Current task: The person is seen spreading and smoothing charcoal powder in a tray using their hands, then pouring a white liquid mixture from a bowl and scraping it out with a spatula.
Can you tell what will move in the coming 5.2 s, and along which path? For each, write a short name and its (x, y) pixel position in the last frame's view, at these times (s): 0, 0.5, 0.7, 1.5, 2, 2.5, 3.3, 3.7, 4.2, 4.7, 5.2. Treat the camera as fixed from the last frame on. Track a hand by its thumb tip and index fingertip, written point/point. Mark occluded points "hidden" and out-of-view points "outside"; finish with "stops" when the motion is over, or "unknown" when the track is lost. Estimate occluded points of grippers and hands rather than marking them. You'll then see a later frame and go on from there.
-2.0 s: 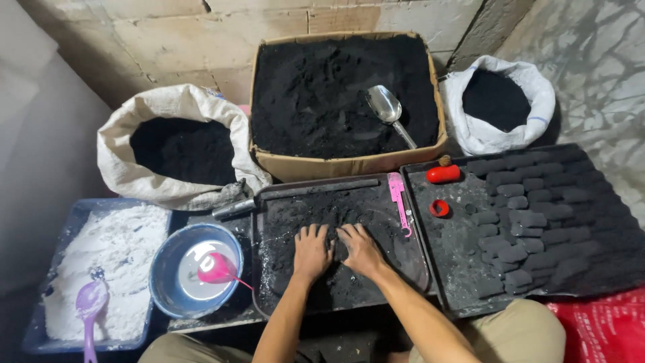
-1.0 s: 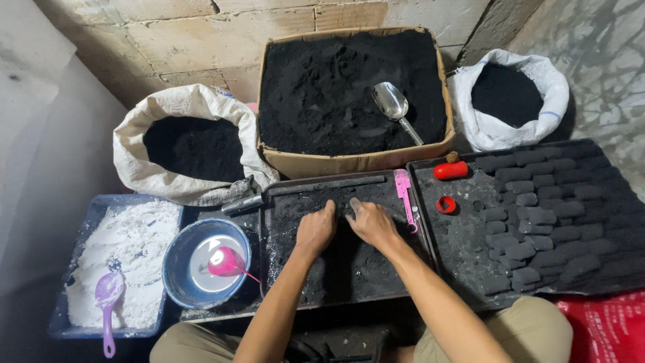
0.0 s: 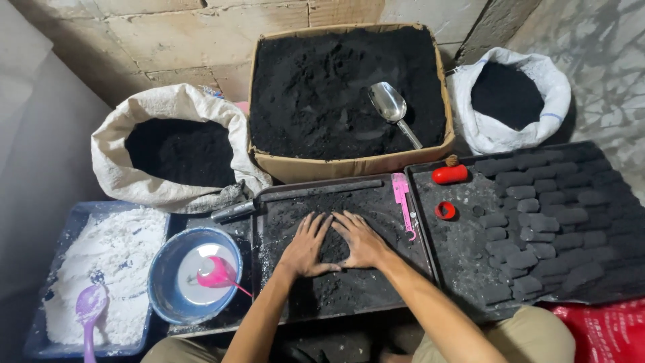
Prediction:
left hand: (341, 274)/(331, 217) (321, 248)/(324, 230) (319, 247)/(324, 226) (319, 231)/(319, 213) (318, 223)/(320, 215) (322, 228)/(326, 210) (343, 280)/(332, 227) (319, 243)/(326, 232) (314, 229)/(316, 217) (331, 237)/(323, 235) (323, 229)/(328, 219)
right hand: (339, 270)/(330, 226) (345, 256)/(337, 231) (346, 246)/(342, 225) (352, 235)/(345, 213) (351, 221)/(349, 212) (358, 225)/(347, 213) (334, 278)/(336, 226) (349, 251)/(340, 231) (357, 240)/(348, 222) (355, 240)/(345, 218) (339, 290)/(354, 232)

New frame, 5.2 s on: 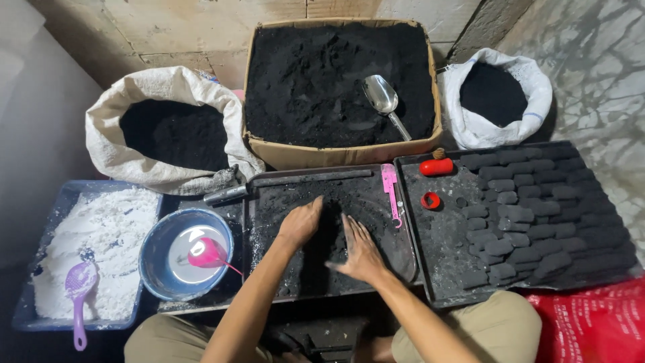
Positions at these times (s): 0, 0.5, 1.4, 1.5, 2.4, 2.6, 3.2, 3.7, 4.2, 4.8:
damp black charcoal mixture: (329, 230) (319, 228) (325, 236) (324, 236) (326, 229) (326, 229) (326, 225) (325, 216) (325, 231) (325, 229)
left hand: (313, 213)/(318, 205) (322, 207)/(314, 208) (320, 281)/(308, 220) (319, 279)/(312, 220) (309, 239)/(318, 213) (311, 228)/(314, 220) (307, 216)/(310, 210) (322, 201)/(309, 187) (329, 224)/(321, 213) (314, 227)/(313, 217)
right hand: (327, 271)/(343, 217) (314, 248)/(318, 215) (336, 270)/(342, 211) (332, 269)/(336, 210) (340, 239)/(331, 218) (340, 235)/(337, 218) (342, 225)/(339, 212) (326, 215)/(335, 182) (327, 236)/(323, 219) (338, 231)/(331, 212)

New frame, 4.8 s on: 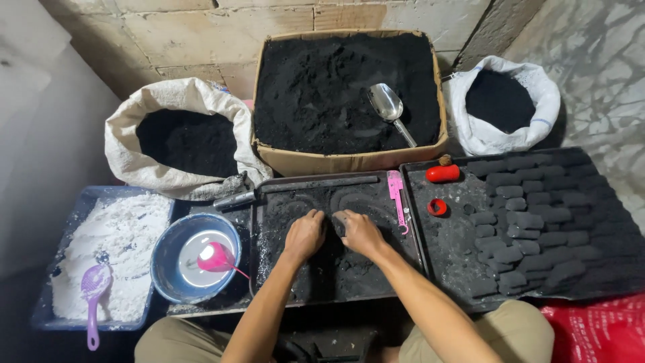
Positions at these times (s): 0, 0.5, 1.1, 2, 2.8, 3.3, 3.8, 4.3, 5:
left hand: (321, 232)/(320, 222) (332, 225)/(324, 218) (315, 225)/(319, 218) (330, 267)/(304, 225) (333, 234)/(325, 232) (316, 233)/(316, 214) (329, 228)/(323, 221) (311, 225)/(320, 204) (314, 231)/(319, 212)
right hand: (345, 236)/(338, 217) (349, 231)/(344, 210) (350, 227)/(346, 214) (339, 290)/(353, 226) (338, 259)/(335, 237) (347, 240)/(340, 221) (345, 229)/(341, 213) (355, 227)/(346, 214) (355, 226)/(345, 220)

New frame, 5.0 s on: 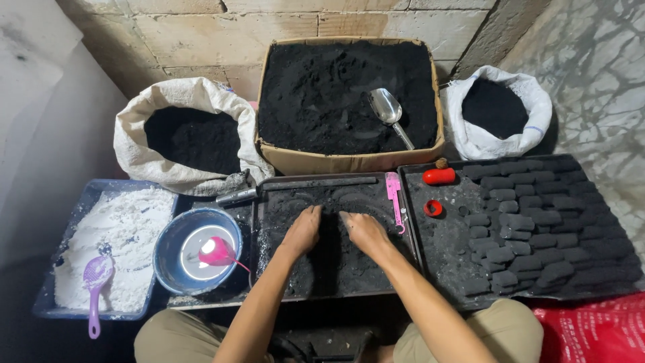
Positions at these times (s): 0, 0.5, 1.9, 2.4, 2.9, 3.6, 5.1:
left hand: (313, 228)/(318, 210) (317, 219)/(319, 219) (314, 224)/(314, 221) (315, 236)/(318, 217) (309, 225)/(314, 218) (335, 251)/(313, 215) (326, 242)/(316, 217)
right hand: (354, 223)/(344, 218) (346, 227)/(339, 215) (353, 232)/(349, 221) (350, 224)/(344, 209) (353, 225)/(346, 211) (324, 252)/(318, 223) (327, 252)/(316, 221)

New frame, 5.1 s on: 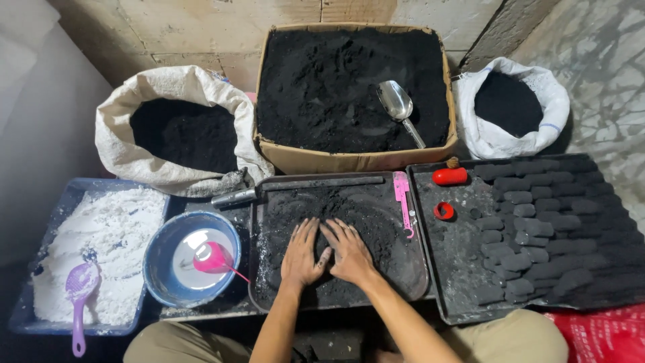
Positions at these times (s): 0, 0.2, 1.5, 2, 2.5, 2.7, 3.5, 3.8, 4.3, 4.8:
damp black charcoal mixture: (326, 246) (322, 245) (333, 249) (345, 249) (335, 242) (338, 241) (338, 246) stops
right hand: (331, 260)/(320, 226) (331, 248)/(321, 237) (340, 256)/(338, 238) (357, 261)/(390, 223) (337, 249)/(335, 228) (342, 244)/(350, 223) (355, 237)/(359, 223) (355, 233)/(358, 229) (366, 228)/(368, 234) (363, 228)/(366, 230)

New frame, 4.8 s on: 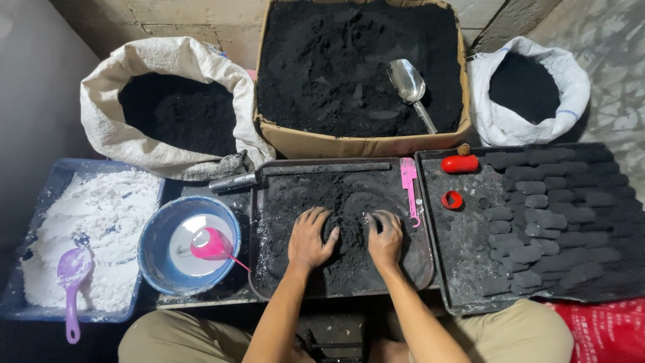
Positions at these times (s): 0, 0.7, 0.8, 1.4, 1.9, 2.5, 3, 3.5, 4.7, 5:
damp black charcoal mixture: (344, 236) (338, 236) (338, 233) (334, 230) (334, 231) (334, 235) (344, 227) (349, 248) (346, 228) (347, 223)
left hand: (338, 230)/(330, 214) (335, 227)/(331, 214) (335, 226)/(332, 214) (329, 228)/(322, 218) (333, 222)/(333, 207) (330, 222)/(327, 219) (333, 219)/(339, 200) (346, 297)/(328, 226) (327, 233)/(333, 207) (329, 214)/(334, 202)
right hand: (368, 216)/(372, 218) (337, 245)/(350, 208) (336, 244)/(343, 215) (336, 218)/(340, 193) (327, 254)/(331, 217) (341, 246)/(336, 227) (354, 221)/(353, 203) (354, 293)/(376, 225) (360, 219)/(353, 201) (363, 218)/(359, 201)

